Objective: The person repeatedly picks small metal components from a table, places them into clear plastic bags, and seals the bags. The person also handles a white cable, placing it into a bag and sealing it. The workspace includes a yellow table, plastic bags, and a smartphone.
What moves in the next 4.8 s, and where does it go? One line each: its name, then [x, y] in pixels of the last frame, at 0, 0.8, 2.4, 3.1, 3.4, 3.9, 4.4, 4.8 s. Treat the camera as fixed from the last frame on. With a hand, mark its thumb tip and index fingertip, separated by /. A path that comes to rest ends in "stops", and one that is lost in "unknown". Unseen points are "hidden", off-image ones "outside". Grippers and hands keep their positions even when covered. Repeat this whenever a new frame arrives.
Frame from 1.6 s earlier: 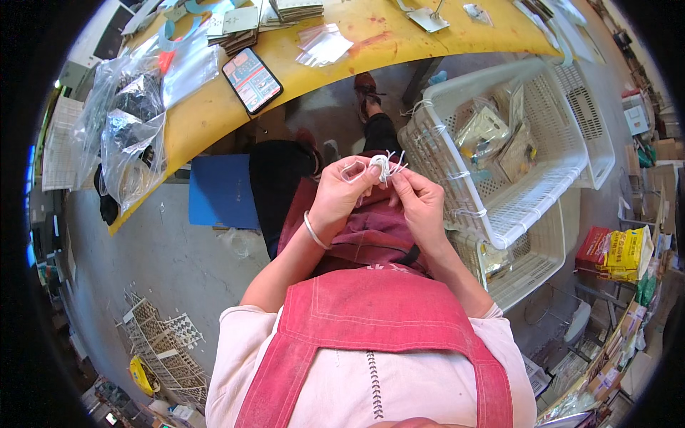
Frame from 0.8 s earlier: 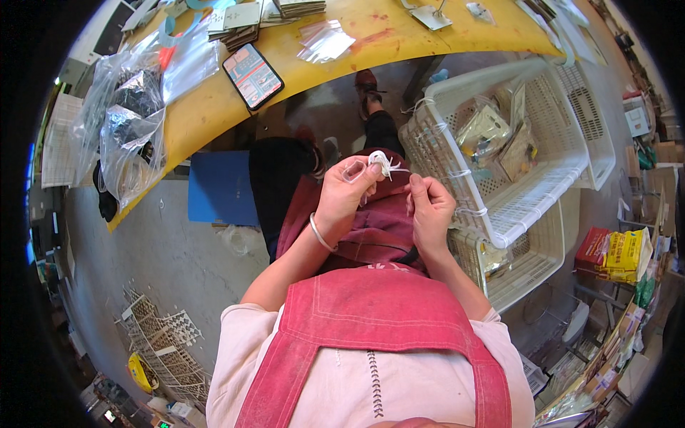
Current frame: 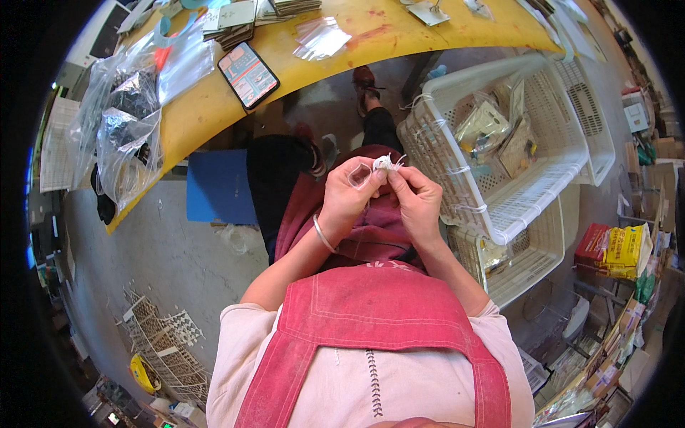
small clear zip bag: [360, 175] [367, 184] [360, 172] [354, 182] [354, 182] [352, 191] stops
coiled white cable: [383, 164] [368, 182] hidden hidden hidden hidden hidden hidden
pinch of small metal screws: hidden hidden outside hidden hidden [369, 28] hidden hidden
left hand: [385, 171]/[386, 169] [373, 179]/[370, 174] [375, 165]/[363, 164] [369, 176]/[359, 174] [369, 178]/[358, 176] [367, 188]/[356, 186] stops
right hand: [390, 174]/[385, 171] [373, 192]/[375, 190] [378, 32]/[376, 24] [365, 13]/[361, 3] [377, 38]/[371, 25] [387, 39]/[394, 31] [379, 34]/[387, 28] [382, 27]/[389, 24]

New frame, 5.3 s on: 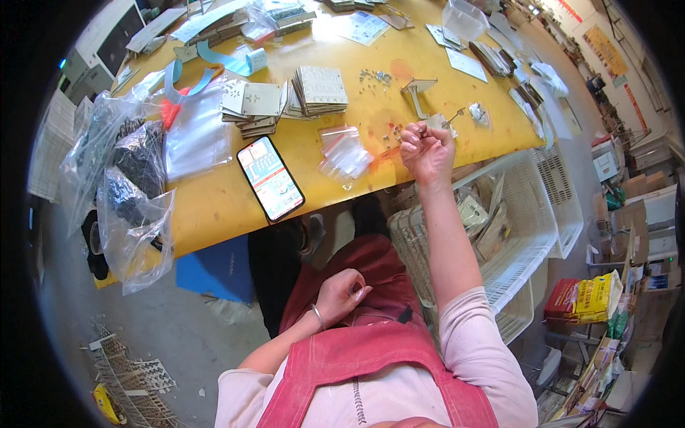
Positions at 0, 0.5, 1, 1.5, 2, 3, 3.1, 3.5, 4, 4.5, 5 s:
small clear zip bag: [356, 291] [357, 293] [356, 293] [355, 294] [355, 295] [366, 255] [367, 256] [369, 256] [368, 262] [365, 269] [365, 270]
pinch of small metal screws: hidden [421, 146] [433, 144] hidden hidden [401, 261] [401, 264] hidden hidden hidden hidden
left hand: [371, 289]/[360, 287] [370, 291]/[360, 289] [370, 291]/[361, 288] [370, 293]/[359, 290] [368, 294]/[358, 291] [380, 252]/[372, 247] [381, 252]/[373, 245] [384, 255]/[377, 247] [387, 256]/[374, 258] [382, 263]/[368, 264] [382, 264]/[370, 264]
right hand: [432, 126]/[427, 129] [419, 116]/[408, 120] [439, 129]/[423, 116] [420, 154]/[407, 137] [419, 170]/[415, 150] [421, 214]/[388, 205] [422, 219]/[387, 209] [421, 240]/[385, 214] [418, 202]/[414, 192] [406, 142]/[407, 143] [403, 133]/[403, 138]

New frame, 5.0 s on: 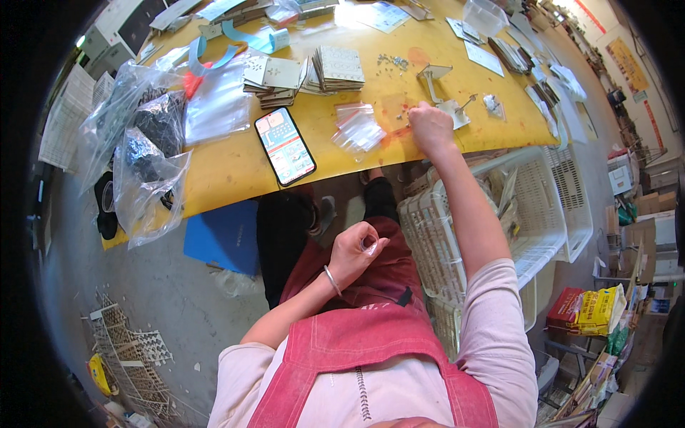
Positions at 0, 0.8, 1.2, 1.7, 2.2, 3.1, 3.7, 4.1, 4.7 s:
small clear zip bag: [369, 246] [360, 240] [356, 244] [362, 240] [383, 225] [362, 229] [364, 233] stops
coiled white cable: hidden hidden hidden [353, 249] [372, 228] [356, 230] stops
left hand: [386, 241]/[374, 241] [368, 235]/[362, 231] [368, 241]/[362, 237] [370, 247]/[363, 238] [366, 238]/[370, 229] [165, 209]/[164, 200] [167, 185]/[169, 183] [152, 187]/[148, 181] [153, 176]/[153, 168]
right hand: [416, 117]/[416, 121] [370, 240]/[366, 234] [361, 257]/[358, 250] [376, 247]/[372, 244] [404, 230]/[398, 230] [380, 235]/[374, 234] [381, 241]/[377, 239] stops

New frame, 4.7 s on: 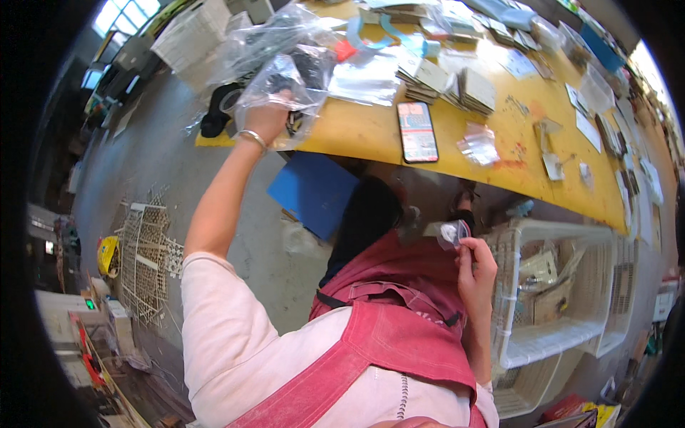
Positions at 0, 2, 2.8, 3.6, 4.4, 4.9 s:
coiled white cable: [448, 231] [431, 237] [432, 237] [430, 248] [424, 255] [430, 255]
small thin black metal tool: hidden [430, 232] [436, 231] [436, 243] [431, 247] [428, 250]
left hand: [281, 107]/[282, 102] [428, 237]/[435, 225] [433, 230]/[435, 226] [433, 242]/[433, 240] [439, 243]/[439, 242] [438, 236]/[437, 237]
right hand: [465, 246]/[461, 243] [455, 246]/[453, 240] [453, 249]/[454, 241] [450, 250]/[450, 243] [449, 251]/[453, 240] [446, 251]/[448, 254]

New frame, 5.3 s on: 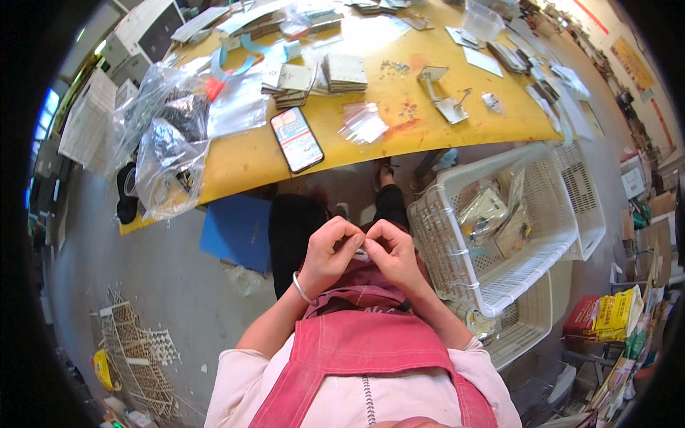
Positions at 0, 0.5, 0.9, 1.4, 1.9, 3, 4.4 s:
small clear zip bag: [362, 250] [381, 234] [382, 227] [394, 187] [478, 155] [500, 102] [500, 102]
small thin black metal tool: [362, 242] [376, 237] [384, 216] [393, 189] hidden hidden hidden
small clear zip bag: hidden hidden hidden hidden [368, 128] [395, 189] [396, 249]
left hand: [359, 238]/[357, 239] [337, 204]/[339, 209] [381, 213]/[374, 218] [390, 162]/[387, 173] [366, 143]/[364, 131] [396, 191]/[403, 194] [392, 254]/[391, 257]
right hand: [364, 243]/[367, 243] [386, 235]/[388, 238] [389, 228]/[390, 227] [430, 199]/[428, 200] [495, 160]/[489, 164] [410, 198]/[406, 188] [387, 260]/[391, 265]

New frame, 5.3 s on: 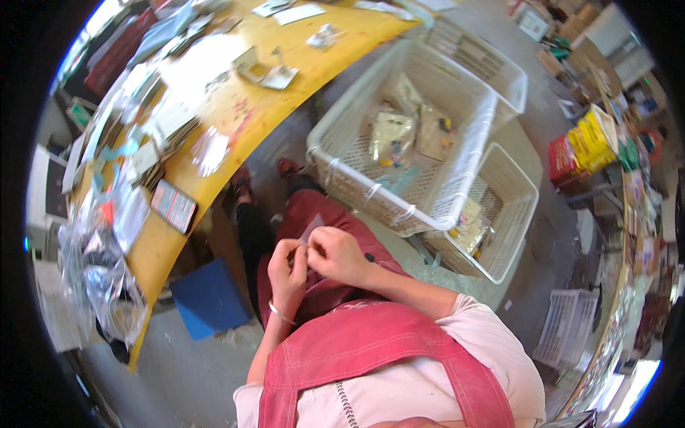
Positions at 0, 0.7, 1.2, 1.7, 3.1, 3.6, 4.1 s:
small clear zip bag: [311, 231] hidden hidden hidden [306, 241] [307, 247] [307, 253]
left hand: [303, 248]/[303, 249] [322, 238]/[318, 237] [322, 236]/[316, 238] [316, 237]/[312, 239] [316, 245]/[300, 227] [323, 251]/[315, 244] [323, 247]/[309, 243]
right hand: [310, 251]/[317, 249] [327, 237]/[325, 235] [331, 232]/[332, 229] [321, 238]/[318, 234] [310, 257]/[309, 251] [304, 276]/[314, 260] [324, 175]/[322, 164]

